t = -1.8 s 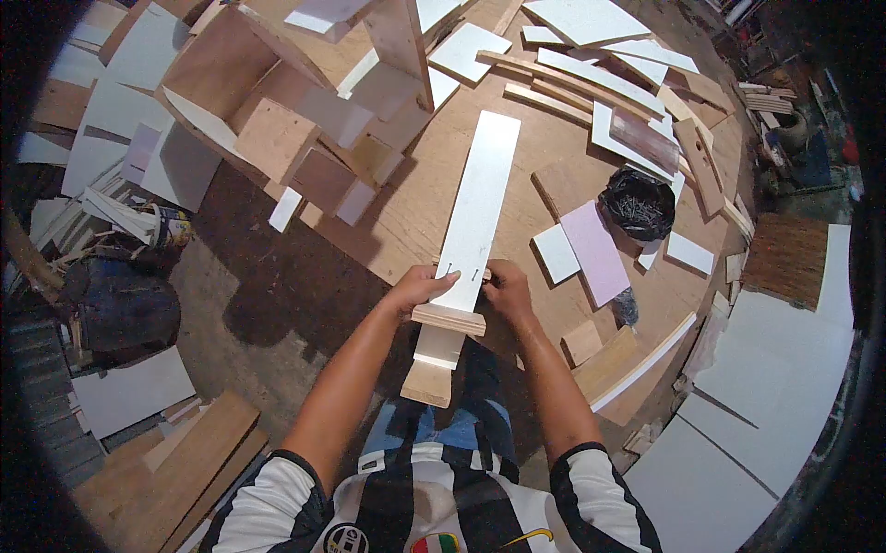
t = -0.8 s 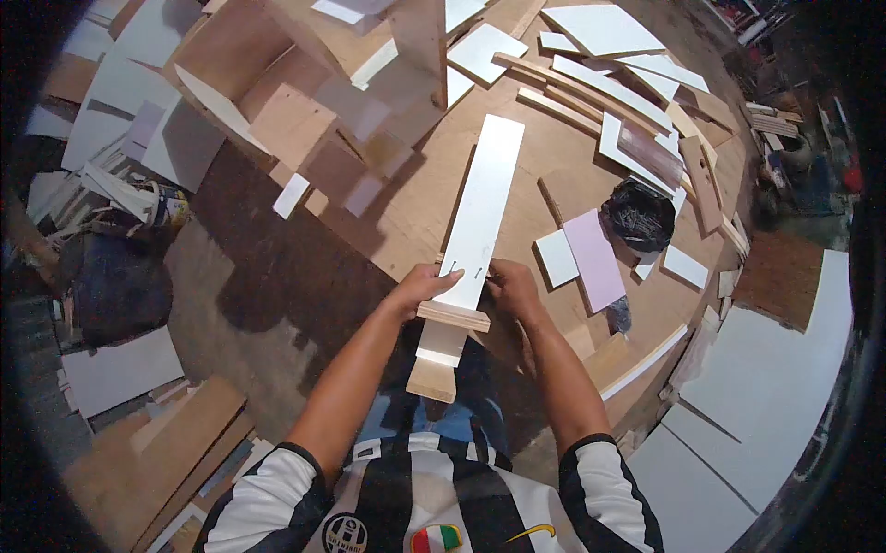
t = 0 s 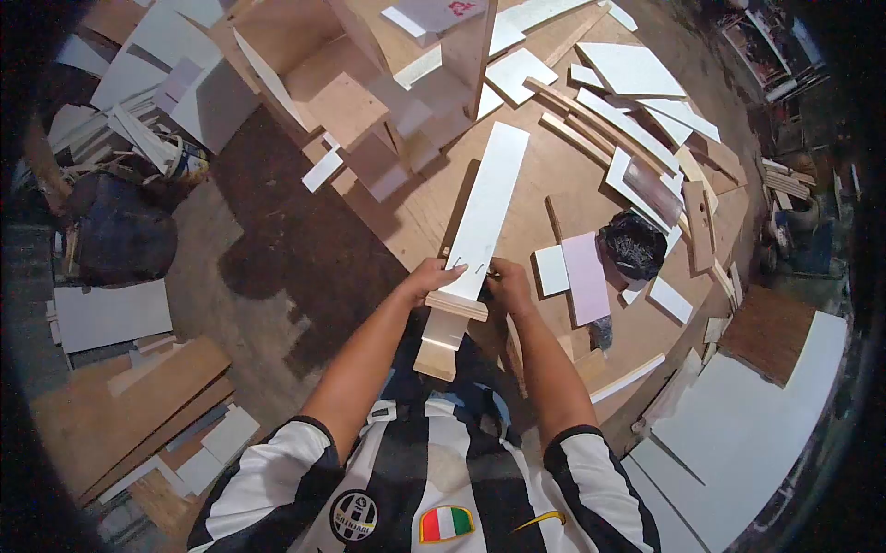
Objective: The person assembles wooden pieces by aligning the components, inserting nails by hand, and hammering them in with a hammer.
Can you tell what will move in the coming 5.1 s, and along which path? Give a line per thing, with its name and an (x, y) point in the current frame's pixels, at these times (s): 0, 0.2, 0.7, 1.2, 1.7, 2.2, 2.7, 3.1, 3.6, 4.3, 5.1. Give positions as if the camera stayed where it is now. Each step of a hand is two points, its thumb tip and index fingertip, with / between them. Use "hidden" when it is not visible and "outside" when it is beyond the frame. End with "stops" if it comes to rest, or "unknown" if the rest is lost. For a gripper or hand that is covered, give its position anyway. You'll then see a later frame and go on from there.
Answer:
right hand: (488, 277)/(486, 260) (487, 279)/(484, 261) (487, 277)/(485, 264) (490, 275)/(486, 262) (488, 287)/(499, 262) (494, 336)/(511, 324) (477, 314)/(484, 297) (472, 307)/(484, 300) (488, 277)/(490, 255) stops

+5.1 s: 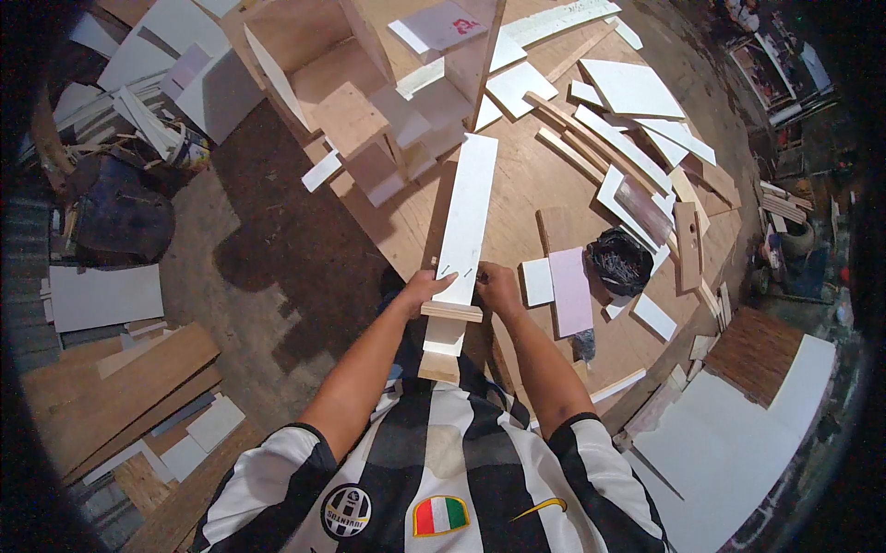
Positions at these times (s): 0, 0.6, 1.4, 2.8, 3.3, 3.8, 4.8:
hammer with wooden handle: (496, 341) (496, 341) (496, 341) (502, 300) stops
small wooden strip: (479, 274) (478, 276) (479, 276) (434, 261) stops
right hand: (475, 282)/(474, 267) (476, 281)/(476, 266) (473, 281)/(477, 266) (504, 319)/(511, 290) stops

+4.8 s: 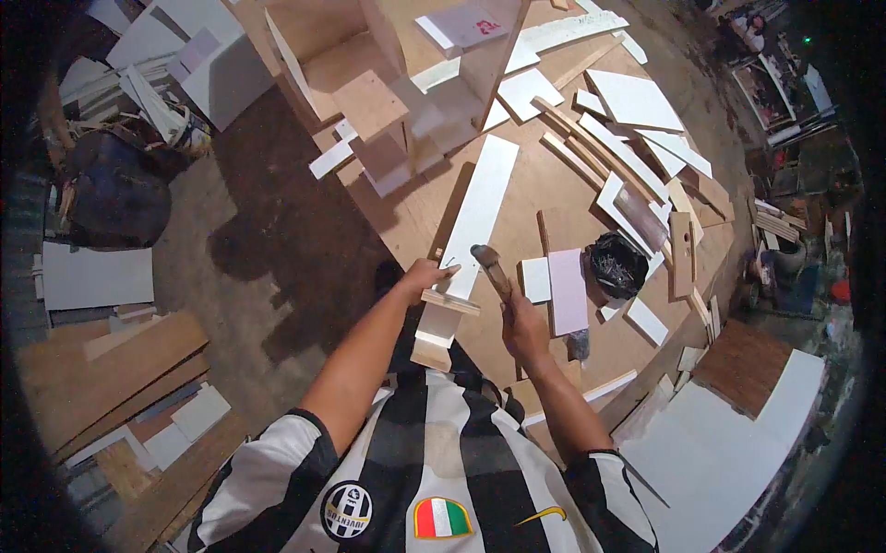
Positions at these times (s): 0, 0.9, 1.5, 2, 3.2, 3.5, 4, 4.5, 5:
wooden assembly with long white plank: (468, 245) (467, 245) (466, 243) (462, 242) (470, 245) (496, 255) (515, 266) (508, 268) (502, 269)
hammer with wooden handle: (503, 286) (497, 296) (523, 312) (543, 344) (480, 329) stops
small wooden strip: (439, 254) (439, 254) (438, 252) (436, 255) (438, 259) (452, 266) (469, 278) (465, 284) (463, 286)
left hand: (460, 269)/(454, 274) (435, 273)/(440, 271) (448, 314)/(450, 300) (446, 312)/(446, 298) (426, 284)/(423, 257) (443, 272)/(449, 254) (466, 290)/(474, 270) (468, 292)/(470, 278) (466, 295)/(465, 281)
right hand: (503, 309)/(510, 281) (497, 311)/(505, 285) (519, 308)/(526, 288) (533, 332)/(544, 312) (467, 279)/(466, 283) (489, 294)/(487, 293) (502, 308)/(497, 296) (499, 309)/(494, 303) (495, 309)/(490, 304)

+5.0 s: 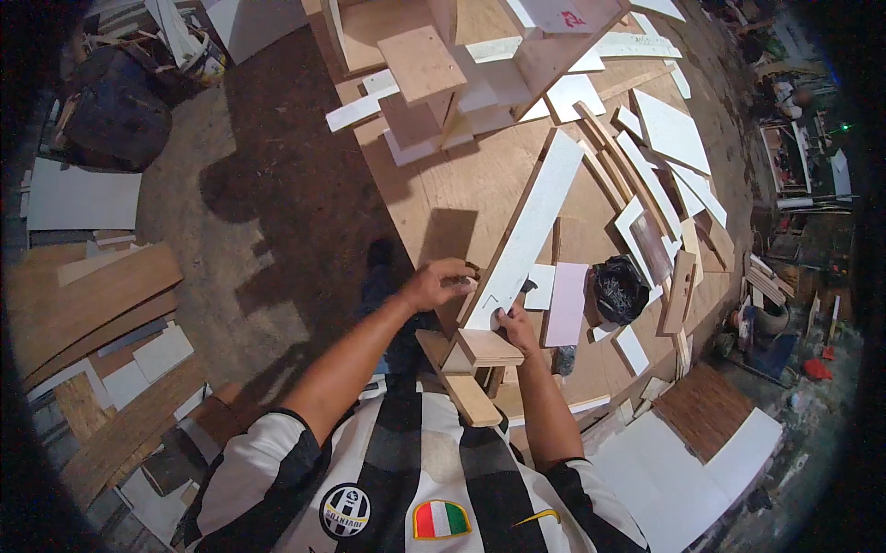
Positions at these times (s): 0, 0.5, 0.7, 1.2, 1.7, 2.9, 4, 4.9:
wooden assembly with long white plank: (509, 270) (507, 263) (498, 256) (482, 253) stops
hammer with wooden handle: (508, 346) (508, 346) (508, 346) (508, 346) (527, 335) (530, 315) stops
small wooden strip: (469, 281) (469, 263) (459, 261) (447, 259) (450, 259) (443, 254) (447, 261) (449, 261)
left hand: (471, 291)/(472, 276) (466, 271)/(462, 249) (435, 289)/(442, 274) (434, 330)/(439, 306) (438, 322)/(442, 301) (427, 315)/(428, 287) (443, 267)/(455, 257) (443, 265)/(441, 260)
right hand: (494, 310)/(489, 303) (493, 296)/(488, 293) (480, 288)/(475, 286) (467, 284)/(461, 284) (483, 298)/(495, 276) (515, 314)/(535, 305) (465, 292)/(460, 296) (465, 291)/(459, 294)

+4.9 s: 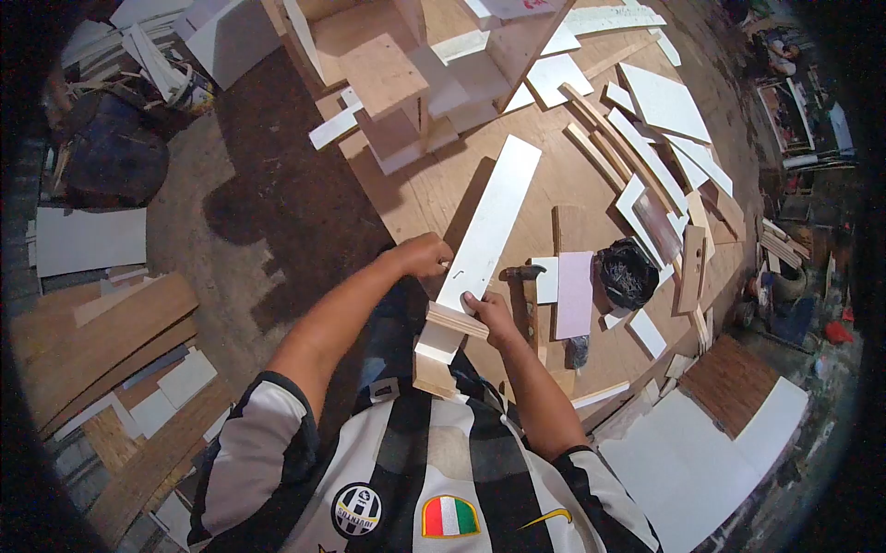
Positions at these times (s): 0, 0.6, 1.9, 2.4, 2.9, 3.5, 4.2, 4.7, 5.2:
hammer with wooden handle: (532, 307) (532, 307) (532, 307) (531, 303) (503, 300) (497, 303) (501, 295) (500, 295) (494, 299)
left hand: (441, 268)/(439, 264) (443, 265)/(443, 261) (448, 326)/(448, 302) (443, 330)/(444, 314) (444, 325)/(445, 313) (445, 318)/(447, 307) (450, 325)/(451, 309) (430, 303)/(442, 293) (449, 323)/(451, 308)
right hand: (465, 293)/(461, 296) (464, 293)/(460, 294) (464, 290)/(460, 296) (519, 323)/(537, 313) (510, 322)/(514, 297) (506, 322)/(512, 298) (508, 311)/(510, 285) (504, 319)/(512, 294) (504, 318)/(508, 289)

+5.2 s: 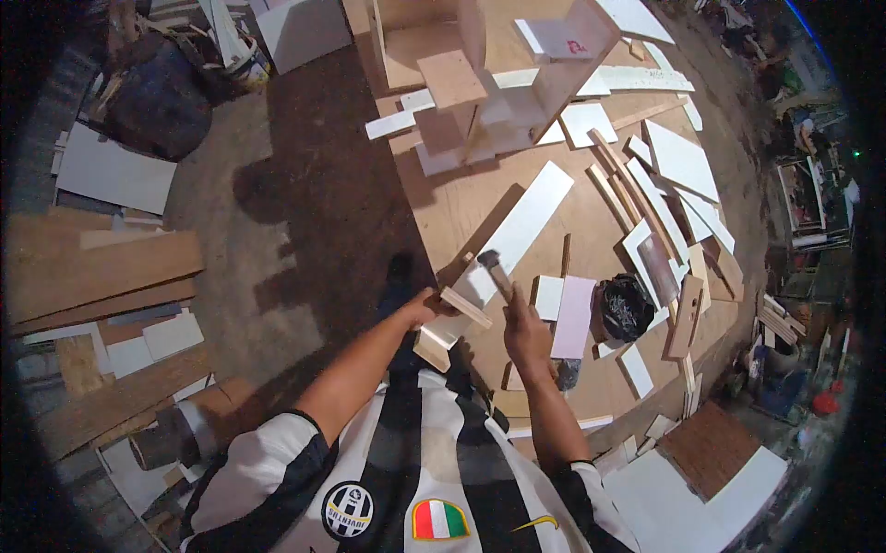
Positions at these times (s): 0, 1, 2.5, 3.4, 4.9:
wooden assembly with long white plank: (501, 249) (498, 254) (528, 240) (504, 262) (446, 212)
hammer with wooden handle: (507, 289) (536, 312) (537, 341) stops
left hand: (459, 311)/(463, 299) (460, 309)/(464, 300) (468, 229)/(477, 245) (458, 227)/(470, 251) (519, 361)/(517, 346)
right hand: (512, 311)/(520, 284) (527, 336)/(543, 315) (495, 285)/(538, 264) (473, 309)/(525, 299) (532, 394)/(544, 386)

